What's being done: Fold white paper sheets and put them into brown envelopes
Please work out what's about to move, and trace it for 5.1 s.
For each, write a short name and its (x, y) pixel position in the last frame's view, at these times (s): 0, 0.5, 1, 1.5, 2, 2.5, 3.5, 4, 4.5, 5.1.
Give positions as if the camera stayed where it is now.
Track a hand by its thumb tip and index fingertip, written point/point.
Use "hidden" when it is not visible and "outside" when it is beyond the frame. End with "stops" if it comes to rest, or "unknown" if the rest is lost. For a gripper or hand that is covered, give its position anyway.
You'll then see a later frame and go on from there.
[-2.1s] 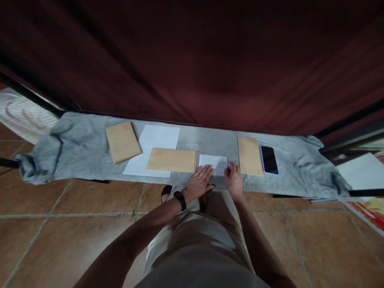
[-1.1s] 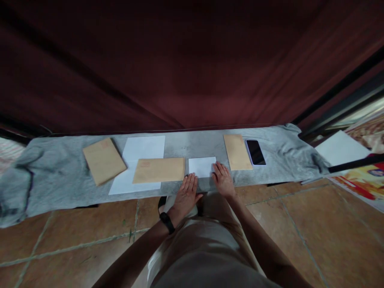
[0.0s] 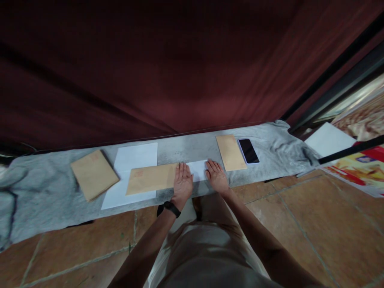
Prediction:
left hand: (192, 177)/(189, 166) (200, 196)/(196, 182) (198, 197)/(194, 182) (197, 197)/(194, 182) (172, 191)/(168, 168) (168, 192)/(170, 166) (168, 190)/(171, 166) (168, 190)/(172, 165) (170, 189)/(171, 166) (193, 193)/(191, 178)
right hand: (207, 172)/(206, 163) (199, 180)/(196, 171) (206, 182)/(203, 173) (208, 181)/(206, 171) (208, 181)/(206, 172) (208, 181)/(206, 172) (202, 180)/(199, 171) (195, 178)/(192, 169) (191, 178)/(191, 167) (196, 175)/(192, 168)

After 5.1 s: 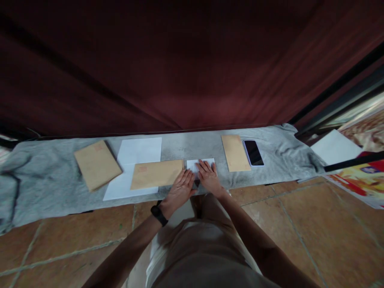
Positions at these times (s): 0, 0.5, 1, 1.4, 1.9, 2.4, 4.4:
left hand: (195, 190)/(195, 176) (194, 192)/(194, 177) (191, 193)/(194, 181) (193, 193)/(196, 180) (193, 193)/(195, 180) (189, 190)/(188, 174) (176, 187)/(181, 164)
right hand: (199, 173)/(195, 165) (208, 170)/(208, 161) (190, 178)/(186, 171) (191, 172)/(188, 164) (207, 172)/(206, 162) (207, 177)/(204, 167) (177, 176)/(176, 175)

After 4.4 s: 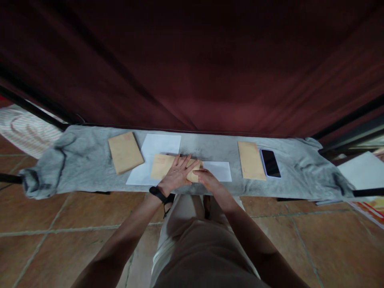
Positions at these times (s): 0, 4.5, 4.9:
long brown envelope: (176, 169) (195, 194) (185, 178)
left hand: (190, 183)/(198, 162) (189, 201)/(207, 186) (181, 187)/(189, 166)

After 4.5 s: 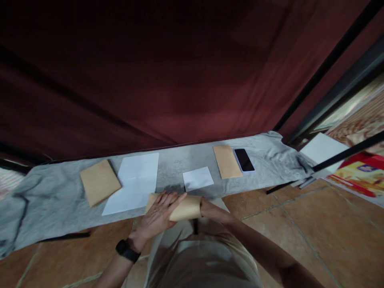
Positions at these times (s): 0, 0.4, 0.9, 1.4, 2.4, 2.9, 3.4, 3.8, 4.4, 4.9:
long brown envelope: (174, 206) (163, 193) (155, 183) (154, 180) (152, 182) stops
left hand: (171, 217)/(185, 196) (161, 204)/(166, 180) (154, 193)/(157, 171) (153, 192)/(157, 169) (198, 204)/(193, 189) (197, 202)/(191, 187) (201, 205)/(196, 194) (201, 204)/(197, 189) (198, 197)/(195, 184) (194, 190)/(191, 179)

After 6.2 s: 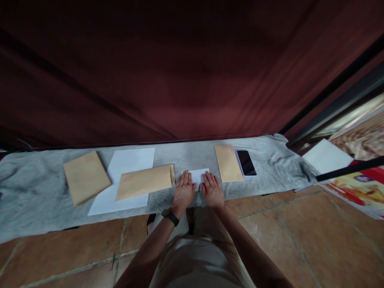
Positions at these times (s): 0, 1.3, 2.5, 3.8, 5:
left hand: (194, 184)/(191, 174) (186, 196)/(195, 187) (191, 188)/(189, 177) (165, 191)/(164, 167) (193, 205)/(191, 189)
right hand: (203, 185)/(203, 175) (200, 178)/(198, 170) (204, 185)/(204, 175) (193, 187)/(189, 177) (194, 181)/(192, 173)

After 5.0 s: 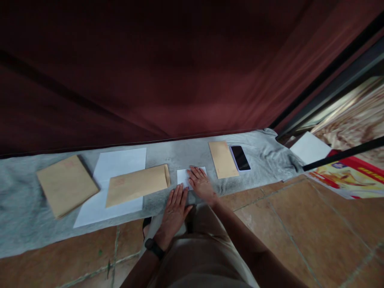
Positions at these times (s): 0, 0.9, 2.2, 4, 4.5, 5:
long brown envelope: (138, 185) (139, 185) (129, 196) (181, 215) (184, 216) (165, 203)
left hand: (190, 204)/(187, 189) (165, 192)/(162, 175) (161, 203)/(150, 190) (186, 230)/(198, 204) (183, 231)/(195, 206) (164, 213)/(172, 190)
right hand: (189, 180)/(187, 172) (196, 178)/(194, 168) (152, 184)/(156, 187) unknown

